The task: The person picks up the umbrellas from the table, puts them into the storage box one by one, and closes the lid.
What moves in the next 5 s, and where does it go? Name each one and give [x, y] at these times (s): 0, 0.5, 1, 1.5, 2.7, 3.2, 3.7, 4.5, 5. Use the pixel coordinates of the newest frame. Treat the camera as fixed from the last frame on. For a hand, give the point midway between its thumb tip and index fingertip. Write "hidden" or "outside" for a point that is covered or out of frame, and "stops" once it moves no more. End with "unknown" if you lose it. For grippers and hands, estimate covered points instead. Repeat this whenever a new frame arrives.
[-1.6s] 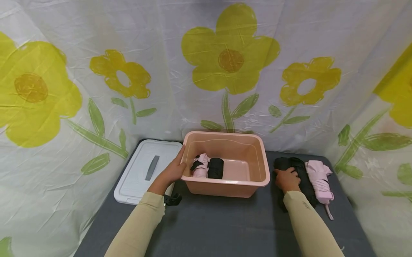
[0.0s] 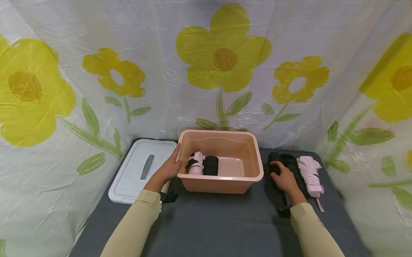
black folded umbrella: [276, 170] [277, 166] [277, 159] [274, 148] [248, 138] [236, 143] [229, 150] [227, 156] [223, 165]
right hand: [268, 167] [270, 161] [268, 154] [266, 144] [238, 136] [227, 144] [221, 153] [219, 158] [218, 153]

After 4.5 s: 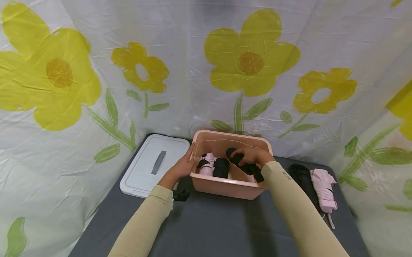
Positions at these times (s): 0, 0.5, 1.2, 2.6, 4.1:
black folded umbrella: [239, 160] [235, 169] stops
right hand: [231, 161] [231, 156] [235, 155] [259, 152] [291, 169]

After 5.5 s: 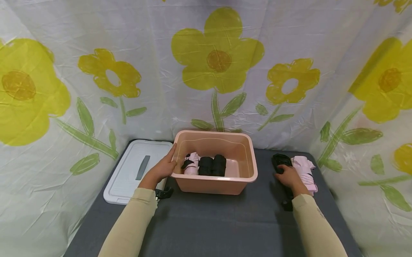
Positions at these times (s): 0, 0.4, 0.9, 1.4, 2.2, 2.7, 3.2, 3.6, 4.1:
larger black folded umbrella: [283, 173] [282, 173] [280, 173] [279, 172] [275, 171] [274, 171] [276, 173] [275, 172] [275, 167]
right hand: [272, 170] [272, 169] [271, 170] [269, 171] [267, 175] [266, 176] [266, 170] [266, 167] [267, 162]

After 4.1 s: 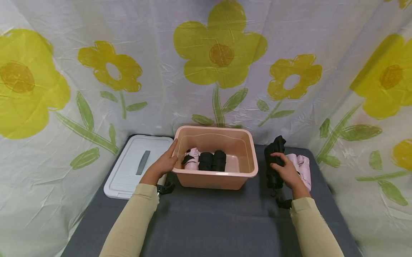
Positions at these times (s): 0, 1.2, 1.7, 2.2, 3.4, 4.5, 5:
larger black folded umbrella: [275, 163] [269, 147] [261, 141] [253, 135] [231, 138] [224, 147] [225, 156]
right hand: [267, 158] [261, 143] [253, 139] [243, 135] [223, 145] [218, 155] [220, 150]

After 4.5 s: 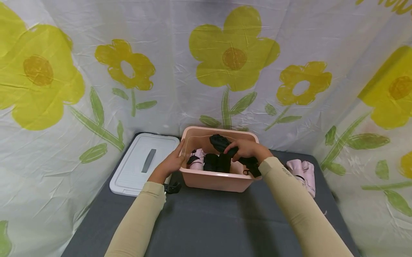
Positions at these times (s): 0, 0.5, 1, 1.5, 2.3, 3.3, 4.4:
larger black folded umbrella: [230, 149] [232, 158] [237, 159] stops
right hand: [225, 156] [226, 152] [234, 153] [238, 151] [251, 149] [267, 155] [279, 164]

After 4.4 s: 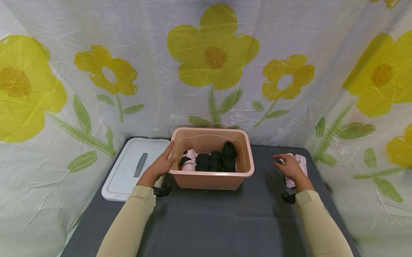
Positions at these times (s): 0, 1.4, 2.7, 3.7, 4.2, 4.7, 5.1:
pink folded umbrella: [289, 171] [287, 168] [286, 167] [278, 165] [276, 158] [271, 152] [267, 146]
right hand: [269, 160] [278, 168] [276, 170] [271, 166] [269, 160] [265, 155] [262, 151]

